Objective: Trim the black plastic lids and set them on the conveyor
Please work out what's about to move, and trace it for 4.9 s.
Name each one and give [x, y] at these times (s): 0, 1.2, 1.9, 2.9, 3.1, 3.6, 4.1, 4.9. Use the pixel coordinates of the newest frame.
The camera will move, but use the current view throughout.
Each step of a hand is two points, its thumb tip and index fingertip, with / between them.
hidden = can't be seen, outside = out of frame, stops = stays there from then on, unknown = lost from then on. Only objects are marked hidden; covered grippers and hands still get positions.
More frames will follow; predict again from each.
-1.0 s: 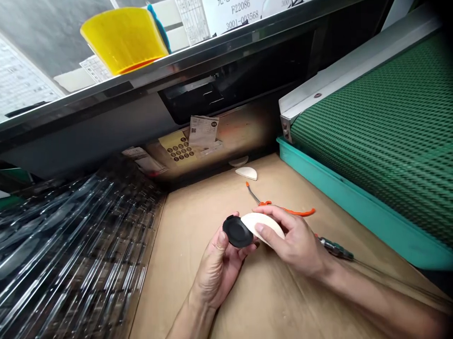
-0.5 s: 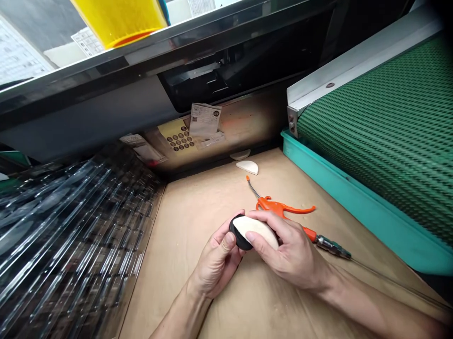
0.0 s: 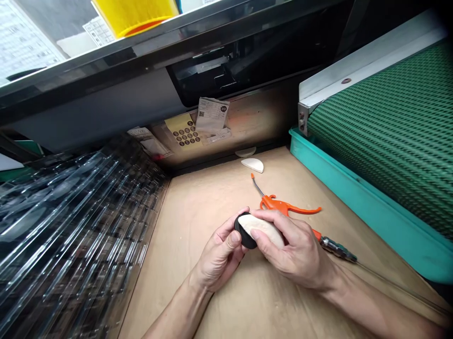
black plastic lid: [246, 231] [238, 226] [238, 228] [243, 236] [243, 231] stops
white half-moon trimming tool: [261, 231] [266, 231] [265, 225] [257, 232] [256, 255] [264, 226] [271, 233] [267, 233]
left hand: [240, 232]/[246, 210] [225, 213]/[246, 216] [226, 213]/[248, 220] [232, 215]/[258, 235] [230, 213]/[254, 224] [233, 217]/[253, 231] [234, 218]/[253, 227] [233, 218]/[252, 224]
right hand: [258, 231]/[252, 215] [262, 230]/[248, 217] [262, 225]/[250, 212] [253, 234]/[245, 217] [252, 251]/[239, 239] [260, 225]/[252, 212] [266, 232]/[252, 226] [265, 234]/[251, 226]

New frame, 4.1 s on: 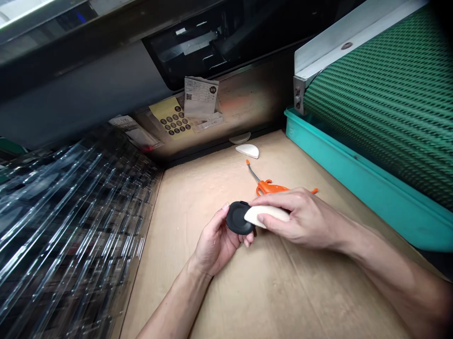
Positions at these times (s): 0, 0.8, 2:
black plastic lid: [239, 218] [237, 217] [250, 211]
white half-moon trimming tool: [267, 217] [263, 217] [270, 198]
left hand: [229, 205]/[249, 212] [228, 205]/[247, 210] [249, 219]/[249, 202]
right hand: [262, 216]/[248, 211] [261, 218]/[246, 212] [265, 193]/[259, 184]

